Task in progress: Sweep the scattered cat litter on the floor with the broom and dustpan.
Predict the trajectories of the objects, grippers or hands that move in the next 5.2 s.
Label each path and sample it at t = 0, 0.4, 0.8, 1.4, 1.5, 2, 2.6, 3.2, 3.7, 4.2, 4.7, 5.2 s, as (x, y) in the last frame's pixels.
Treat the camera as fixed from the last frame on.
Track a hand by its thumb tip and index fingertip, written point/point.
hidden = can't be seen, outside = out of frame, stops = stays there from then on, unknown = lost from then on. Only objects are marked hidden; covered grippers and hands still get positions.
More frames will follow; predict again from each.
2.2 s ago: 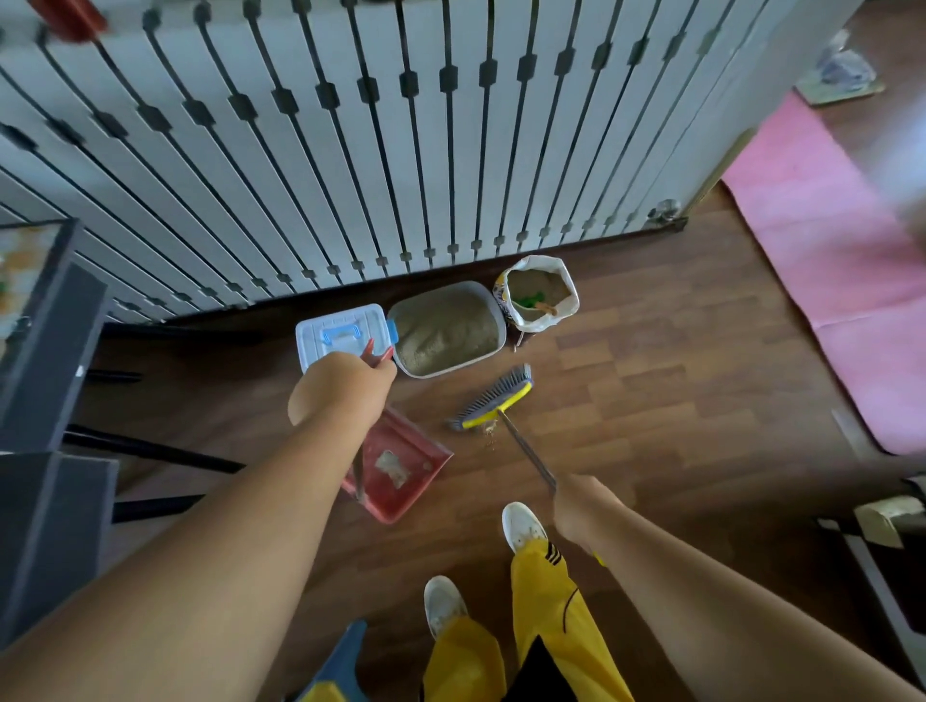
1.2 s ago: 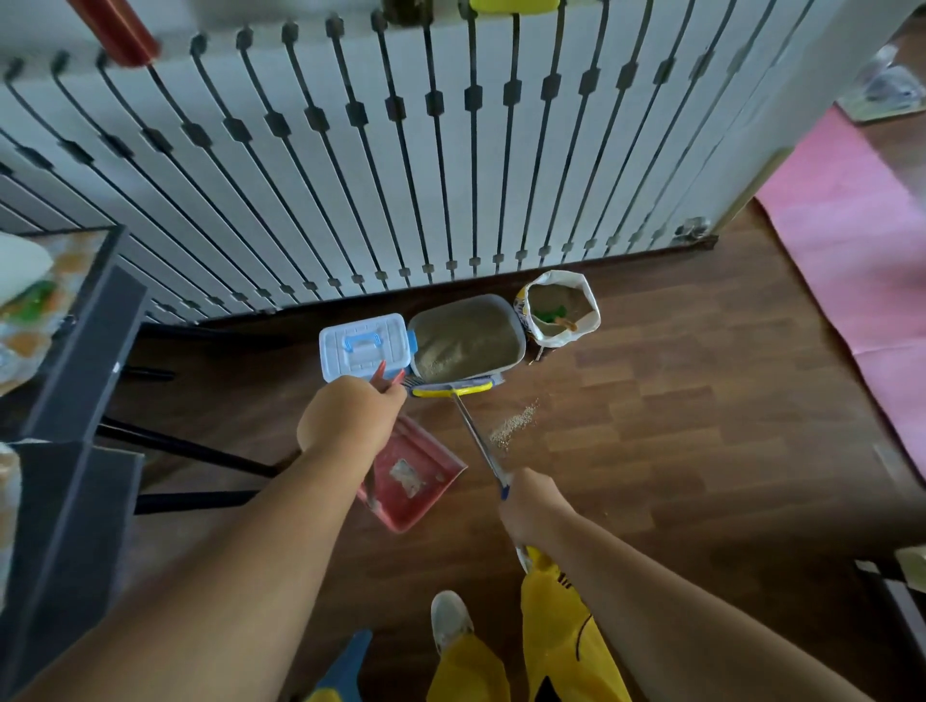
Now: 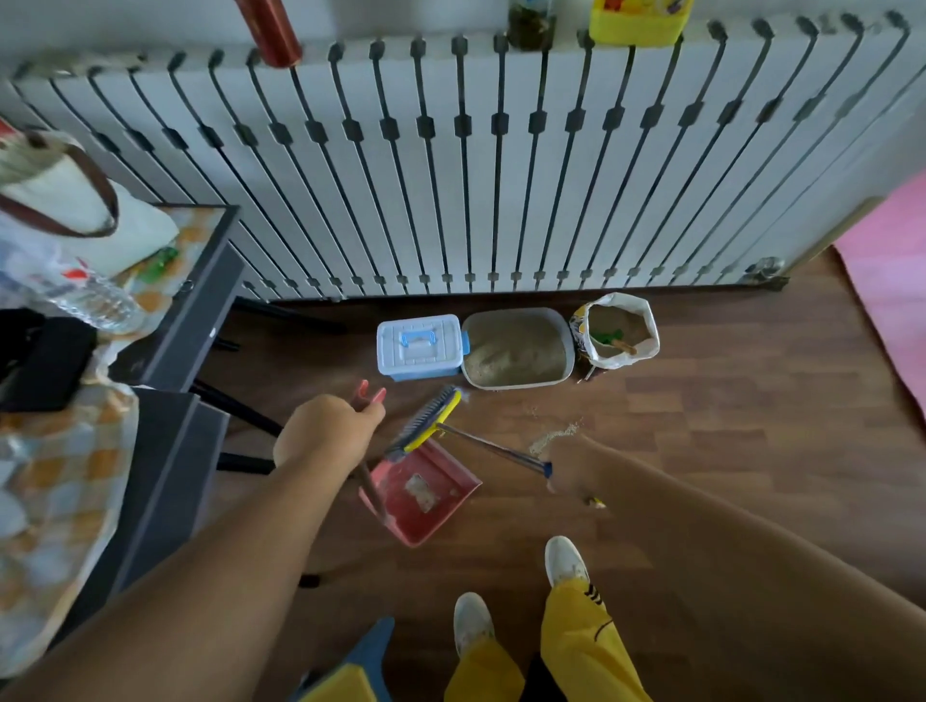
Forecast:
yellow broom with metal handle: (431, 421) (471, 421) (494, 418) (528, 412) (534, 410) (565, 407) (575, 419) (638, 412) (637, 436) (630, 407) (641, 380) (701, 368)
red long-handled dustpan: (422, 491) (400, 472) (421, 459) (456, 460) (466, 463) (503, 473) (522, 467) (559, 490) (548, 471) (579, 438) (683, 389) (683, 389)
left hand: (378, 395)/(355, 438) (383, 377)/(364, 418) (399, 365)/(380, 404) (416, 370)/(397, 404) (414, 371)/(397, 404) (426, 372)/(404, 411) (439, 371)/(419, 409) (427, 396)/(406, 433) (368, 409)/(352, 374) (378, 393)/(377, 384) (555, 347)/(539, 329) (662, 373)/(654, 377)
right hand: (560, 486)/(558, 483) (589, 479)/(586, 472) unknown

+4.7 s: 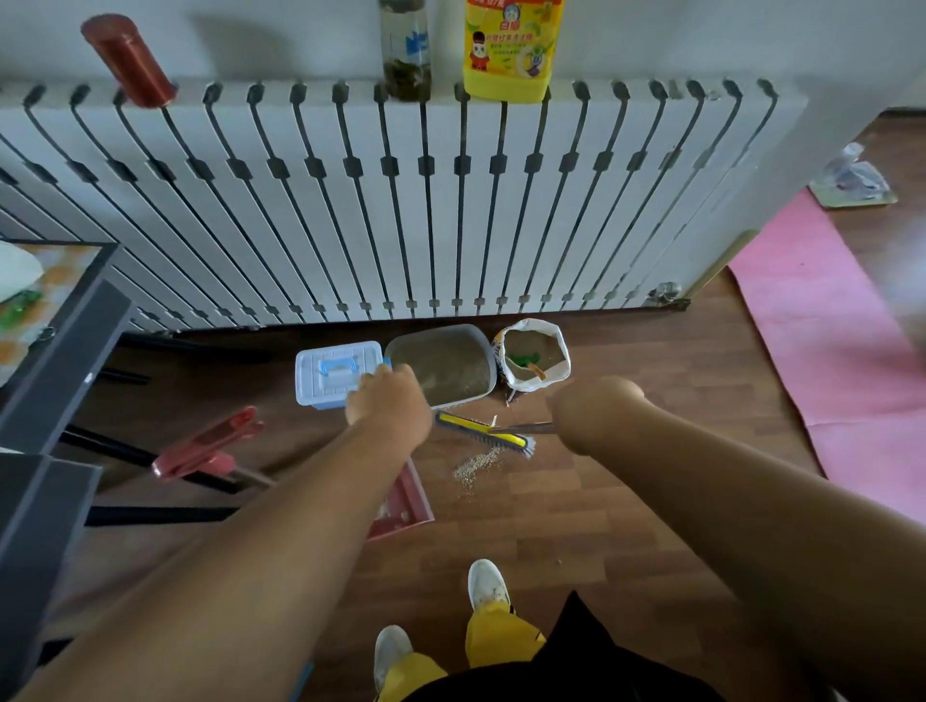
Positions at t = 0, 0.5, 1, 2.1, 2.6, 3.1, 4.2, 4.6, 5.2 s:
yellow broom with metal handle: (486, 431) (552, 412) (498, 455) (499, 462) (491, 514) (496, 494) (544, 529) (478, 478) (428, 496)
left hand: (412, 399)/(401, 380) (512, 421)/(510, 423) (461, 462)/(465, 461) (367, 469)/(378, 454) (392, 499)/(404, 486) (470, 550)/(478, 533) (501, 608)/(504, 627) (441, 543)/(444, 549) (281, 419)/(276, 377)
right hand: (586, 421)/(574, 422) (647, 446)/(643, 434) (566, 570)/(560, 551) (540, 626)/(545, 603) (481, 651)/(484, 646) (486, 647)/(492, 641) (476, 630)/(488, 609) (480, 614)/(486, 608) (463, 603)/(470, 586)

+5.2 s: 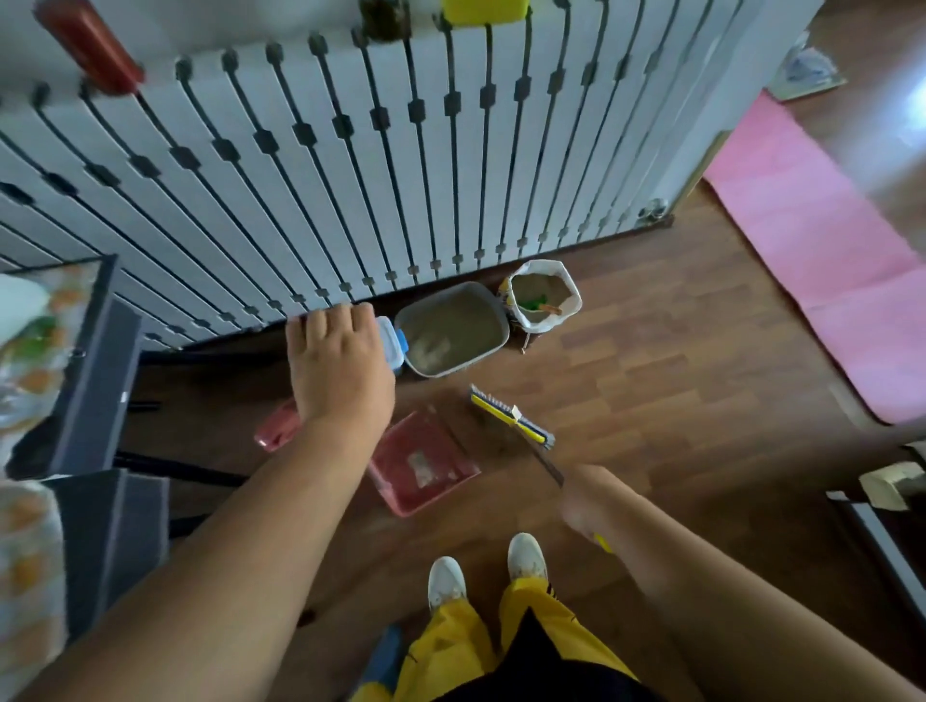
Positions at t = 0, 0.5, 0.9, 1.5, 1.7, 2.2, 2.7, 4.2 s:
yellow broom with metal handle: (512, 420) (509, 427) (545, 408) (473, 438) (424, 457) (442, 415) (428, 432) (352, 491)
red long-handled dustpan: (421, 463) (418, 465) (421, 475) (423, 478) (417, 480) (409, 482) (377, 500) (351, 535)
left hand: (371, 365)/(357, 324) (332, 408)/(321, 396) (369, 395)/(363, 372) (399, 385)/(398, 370) (391, 386)/(389, 365) (343, 406)/(337, 369) (327, 416)/(318, 395) (269, 454)/(263, 435)
right hand: (575, 502)/(573, 489) (591, 528)/(586, 508) (611, 530)/(612, 501) (512, 566)/(513, 550) (523, 555)/(525, 554) (586, 518)/(578, 508) (499, 534)/(503, 520) (496, 576)/(497, 571)

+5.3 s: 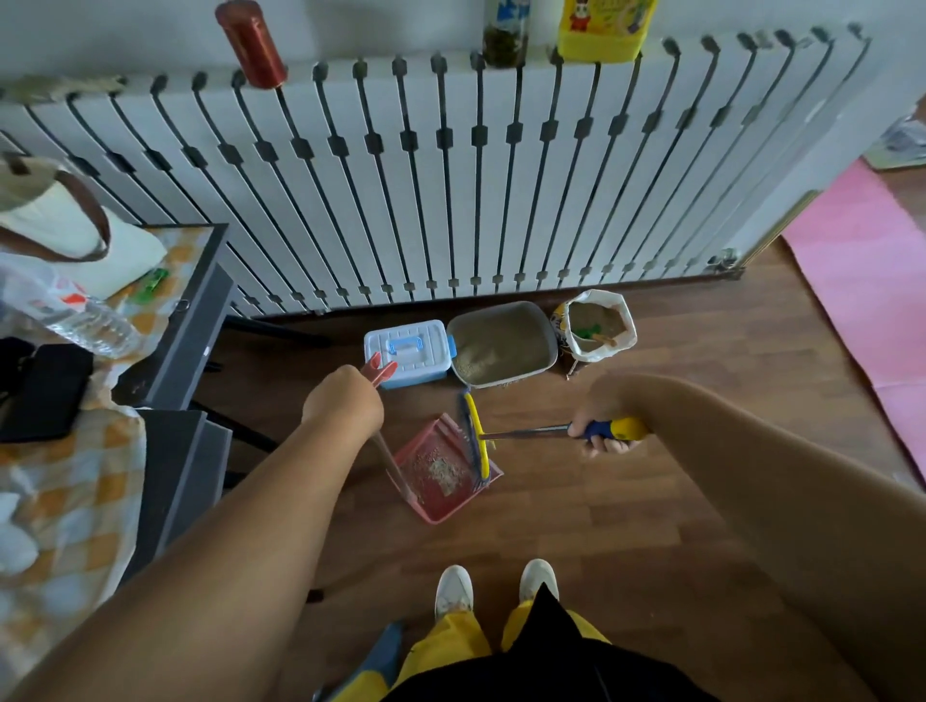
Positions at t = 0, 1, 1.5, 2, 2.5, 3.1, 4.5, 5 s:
yellow broom with metal handle: (477, 436) (517, 372) (546, 379) (563, 411) (564, 385) (547, 366) (535, 381) (532, 372)
red long-handled dustpan: (443, 469) (482, 434) (528, 442) (542, 457) (544, 450) (535, 432) (522, 427) (524, 425)
left hand: (359, 403)/(349, 394) (466, 346)/(457, 357) (495, 367)/(483, 376) (501, 380)/(488, 387) (504, 378)/(493, 386) (495, 366)/(489, 375) (499, 349)/(484, 355) (495, 350)/(484, 357)
right hand: (576, 436)/(582, 440) (630, 445)/(638, 456) (614, 492)/(619, 501) (630, 529)/(641, 538) (612, 506)/(610, 513) (554, 480)/(551, 484) (553, 493)/(557, 504) (549, 500)/(557, 510)

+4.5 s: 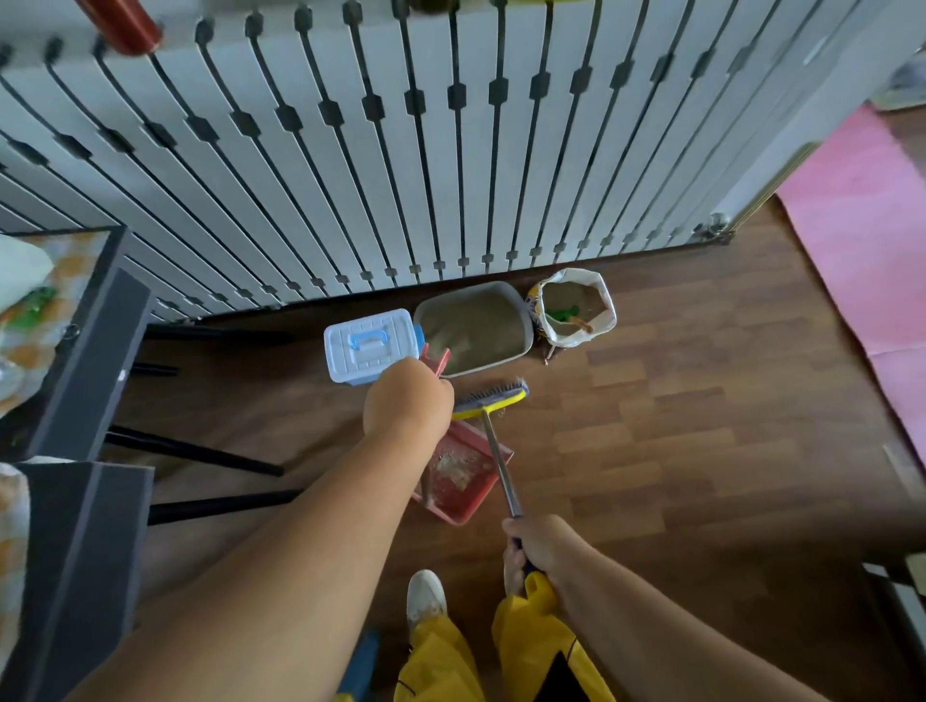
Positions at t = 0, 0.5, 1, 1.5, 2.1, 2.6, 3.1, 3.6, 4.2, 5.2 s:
yellow broom with metal handle: (483, 404) (478, 395) (446, 384) (440, 378) (453, 382) (487, 380) (478, 381) (454, 402) (484, 423) (584, 393)
red long-handled dustpan: (460, 470) (461, 469) (439, 471) (430, 463) (436, 465) (455, 472) (463, 478) (427, 491) (416, 520) (504, 486)
left hand: (429, 378)/(415, 384) (425, 381)/(413, 389) (414, 373)/(399, 380) (392, 372)/(381, 382) (399, 379)/(386, 390) (410, 391)/(400, 403) (405, 407)/(393, 417) (375, 425)/(367, 431) (370, 440)/(358, 445) (447, 391)/(435, 397)
right hand: (504, 536)/(507, 552) (499, 547)/(505, 563) (467, 462)/(479, 470) (449, 490)/(453, 502) (466, 492)/(474, 500) (528, 505)/(539, 516) (515, 519)/(524, 535) (454, 516)/(460, 533) (537, 554)/(542, 577) (619, 521)/(639, 542)

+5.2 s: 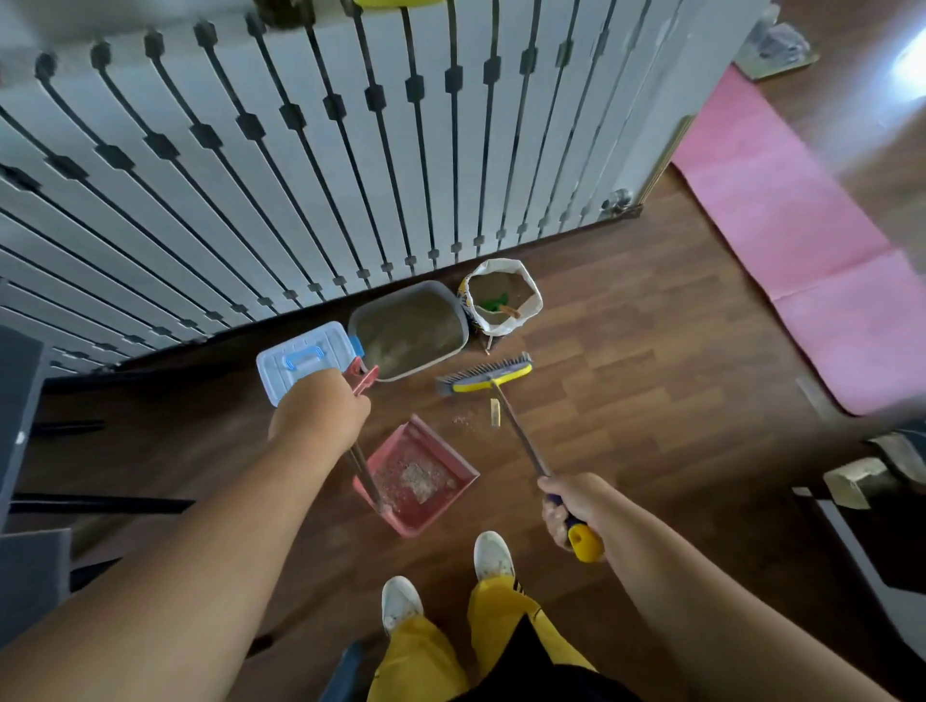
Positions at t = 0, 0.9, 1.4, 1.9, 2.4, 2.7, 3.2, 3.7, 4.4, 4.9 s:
yellow broom with metal handle: (489, 376) (505, 367) (524, 393) (575, 361) (508, 420) (530, 382) (499, 435) (430, 415) (461, 442) (432, 472)
red long-handled dustpan: (417, 478) (436, 478) (428, 490) (420, 485) (424, 492) (422, 493) (404, 502) (349, 523) (305, 542) (319, 521)
left hand: (349, 395)/(337, 404) (393, 390)/(378, 393) (384, 396)/(370, 399) (370, 406)/(360, 409) (364, 411)/(354, 417) (360, 411)/(348, 418) (337, 426)/(329, 434) (253, 444)/(240, 447) (262, 447)/(248, 446) (304, 424)/(297, 418)
right hand: (537, 490)/(552, 506) (561, 469)/(583, 484) (664, 470)/(659, 471) (662, 446)/(652, 425) (601, 524)/(589, 503) (663, 502)/(651, 489) (576, 554)/(572, 532) (529, 505)/(523, 480) (586, 606)/(582, 579) (435, 632)/(440, 627)

